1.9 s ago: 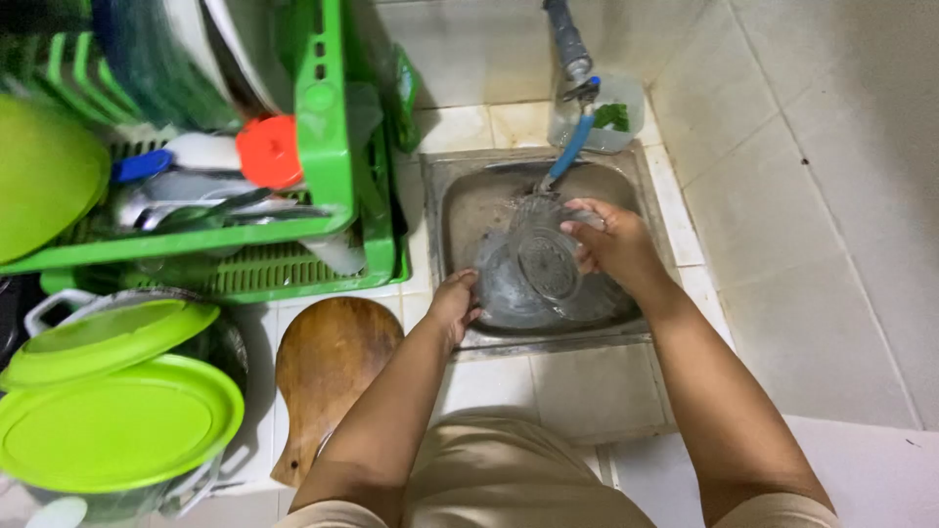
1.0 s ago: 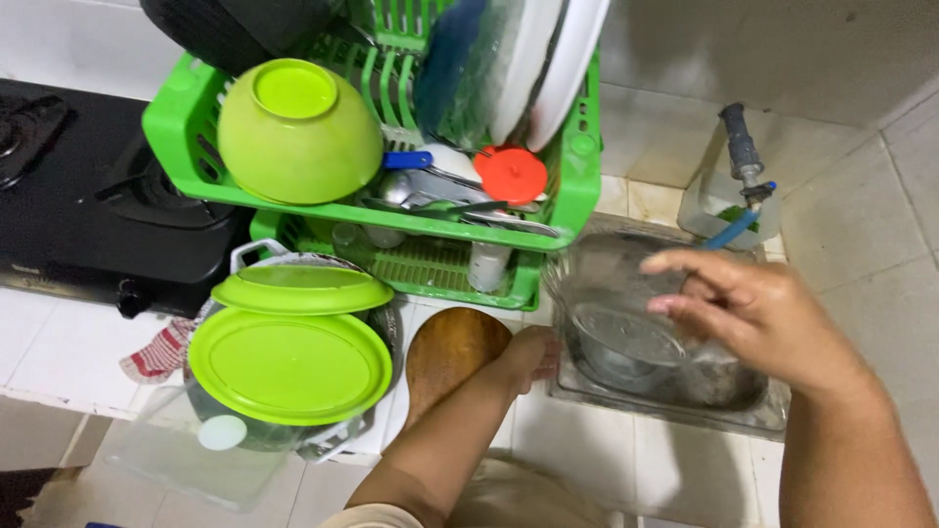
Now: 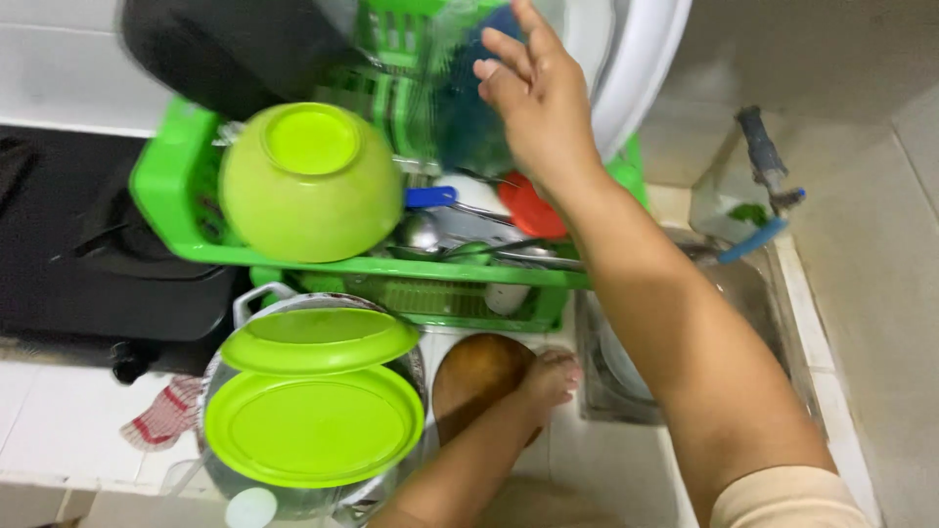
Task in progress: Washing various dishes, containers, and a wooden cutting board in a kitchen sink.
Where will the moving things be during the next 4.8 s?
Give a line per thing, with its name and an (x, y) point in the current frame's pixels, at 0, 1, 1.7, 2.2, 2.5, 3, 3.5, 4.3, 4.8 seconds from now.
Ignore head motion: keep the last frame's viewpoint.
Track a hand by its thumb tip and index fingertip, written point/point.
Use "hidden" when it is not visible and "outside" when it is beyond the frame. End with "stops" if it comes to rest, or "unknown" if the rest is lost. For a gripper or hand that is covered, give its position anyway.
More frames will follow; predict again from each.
clear glass plate: (622, 359) (626, 347) (628, 355) (676, 331) (663, 316) (685, 310) (686, 310) (682, 290) (683, 292)
left hand: (575, 363)/(576, 358) (606, 365)/(596, 361) (587, 354)/(604, 370) (583, 358)/(576, 350) (604, 317)/(580, 307) (706, 305)/(703, 278) (685, 270)/(662, 258) (653, 253)/(654, 270) (651, 253)/(659, 271)
right hand: (504, 56)/outside (613, 383)/(637, 349) (609, 398)/(607, 399) (683, 333)/(673, 319) (729, 324)/(710, 316) (735, 323)/(716, 314) (738, 315)/(719, 308) (677, 269)/(680, 247) (675, 271)/(680, 255)

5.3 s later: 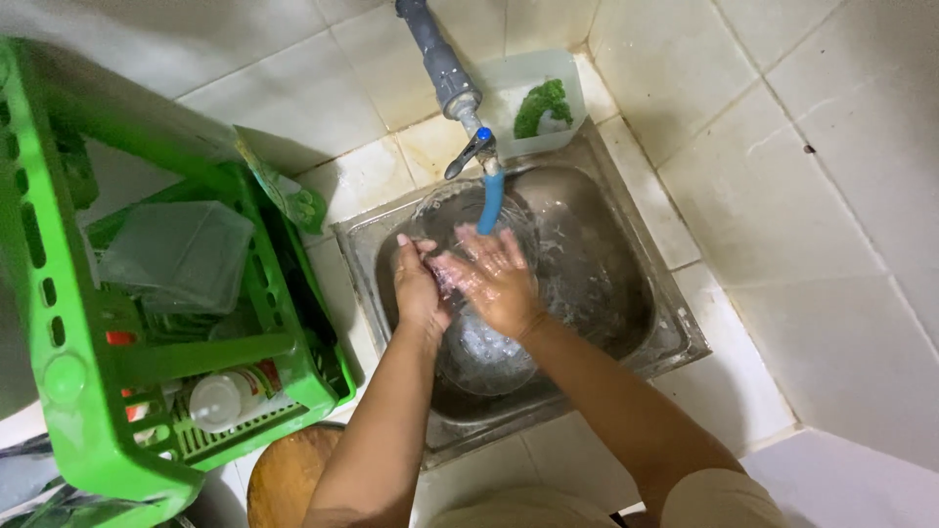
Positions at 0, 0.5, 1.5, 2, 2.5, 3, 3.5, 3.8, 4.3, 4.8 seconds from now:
clear glass plate: (477, 246) (515, 285) (498, 265) (508, 264) (528, 253) (517, 271) (510, 264) (509, 269) (502, 266) (501, 270)
left hand: (398, 236)/(428, 244) (462, 246)/(485, 259) (441, 247)/(450, 229) (461, 247)/(432, 227) (529, 271)/(513, 228) (483, 251)/(438, 202) (432, 251)/(460, 245) (435, 253)/(466, 248) (428, 253)/(463, 248) (432, 246)/(454, 254)
right hand: (462, 276)/(451, 245) (528, 265)/(523, 248) (450, 273)/(441, 223) (551, 224)/(534, 224) (579, 242)/(569, 231) (578, 251)/(557, 246) (465, 306)/(451, 261) (487, 262)/(496, 214) (481, 265)/(485, 214) (529, 318)/(509, 304)

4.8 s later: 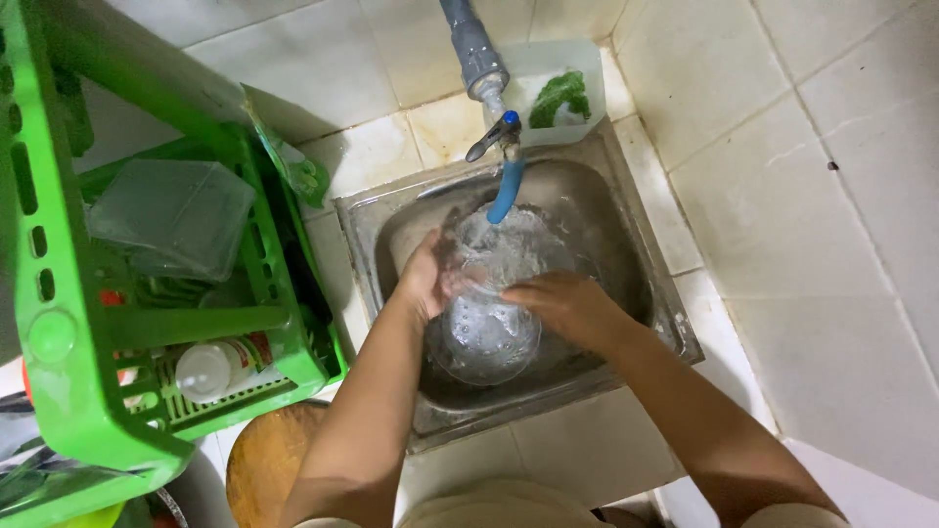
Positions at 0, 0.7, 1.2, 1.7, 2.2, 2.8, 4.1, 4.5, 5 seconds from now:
clear glass plate: (502, 258) (491, 262) (503, 258) (481, 243) (515, 267) (514, 267) (490, 352) (478, 371) (358, 494)
left hand: (433, 228)/(454, 238) (528, 243)/(511, 203) (443, 214)/(455, 238) (408, 213)/(438, 234) (451, 230)/(472, 243) (460, 264)/(457, 224) (408, 326)/(415, 315) (405, 348)/(419, 335) (397, 348)/(418, 338)
right hand: (526, 308)/(508, 293) (532, 252)/(522, 238) (534, 207)/(535, 205) (453, 223)/(459, 187) (542, 216)/(546, 221) (512, 256)/(536, 206) (545, 339)/(536, 311) (540, 356)/(530, 322) (471, 469)/(453, 437)

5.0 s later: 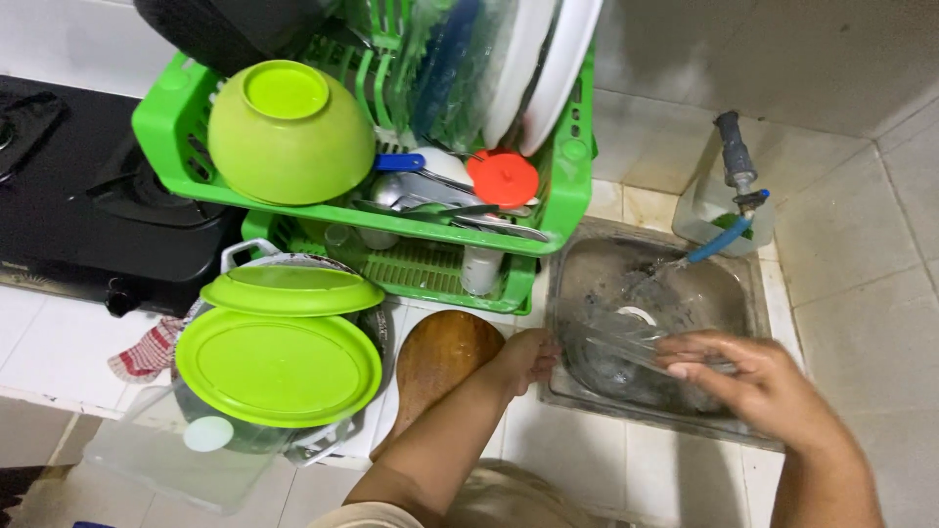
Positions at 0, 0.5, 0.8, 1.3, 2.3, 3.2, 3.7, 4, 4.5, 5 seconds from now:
clear glass plate: (624, 337) (447, 85) (418, 36) (372, 58) hidden hidden hidden hidden hidden hidden
clear glass plate: (609, 362) (609, 362) (609, 362) (609, 362) (623, 335) (662, 311) (649, 295) (651, 293) (652, 302) (640, 285)
left hand: (545, 330)/(551, 337) (547, 334)/(556, 336) (556, 334)/(563, 340) (554, 346)/(561, 351) (586, 321)/(583, 315) (671, 289)/(653, 253) (618, 255)/(621, 277) (621, 249)/(626, 274) (627, 254)/(632, 282) (594, 252)/(607, 273)
right hand: (681, 373)/(667, 353) (524, 95)/(521, 61) (446, 35)/(454, 9) (493, 134)/(498, 70) (611, 361)/(602, 325) (709, 324)/(695, 314) (644, 271)/(653, 256) (644, 267)/(656, 248) (655, 260)/(662, 248) (661, 287)/(665, 277)

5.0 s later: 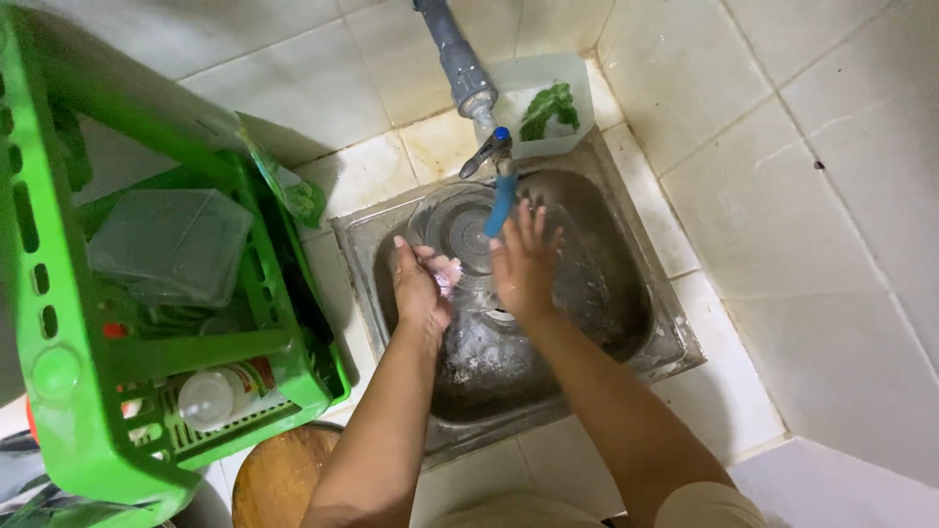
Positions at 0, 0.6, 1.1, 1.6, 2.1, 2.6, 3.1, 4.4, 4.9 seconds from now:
clear glass plate: (472, 242) (508, 279) (499, 284) (501, 276) (512, 276) (520, 259) (511, 273) (497, 274) (512, 277)
left hand: (394, 239)/(427, 251) (460, 253)/(465, 258) (459, 276)/(456, 235) (448, 251)/(451, 229) (495, 270)/(470, 228) (533, 294)/(515, 249) (462, 255)/(458, 241) (449, 235)/(444, 231) (519, 243)/(488, 212)
right hand: (491, 239)/(495, 215) (538, 250)/(536, 231) (507, 273)/(525, 230) (466, 255)/(459, 212) (554, 241)/(539, 244) (573, 243)/(556, 239) (558, 250)/(554, 249) (526, 292)/(515, 280) (544, 266)/(535, 258)

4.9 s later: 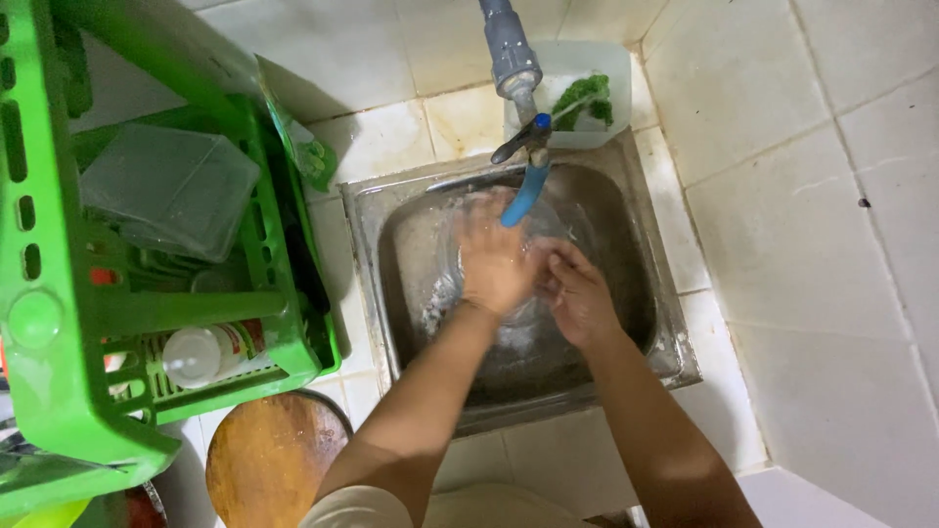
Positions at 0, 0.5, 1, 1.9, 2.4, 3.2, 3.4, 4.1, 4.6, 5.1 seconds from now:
clear glass plate: (516, 264) (510, 271) (486, 248) (494, 274) (506, 320) (450, 385) (439, 381) hidden outside outside
left hand: (527, 229)/(500, 193) (489, 242)/(466, 240) (432, 225)/(438, 245) (427, 247)/(432, 267) (448, 312)/(454, 297) (357, 393)/(370, 380) (346, 405)/(359, 390) outside outside outside
right hand: (551, 258)/(543, 248) (557, 235)/(545, 243) (460, 250)/(451, 207) (514, 252)/(518, 210) (519, 335)/(530, 275) (475, 404)/(463, 344) (466, 404)/(456, 348) unknown

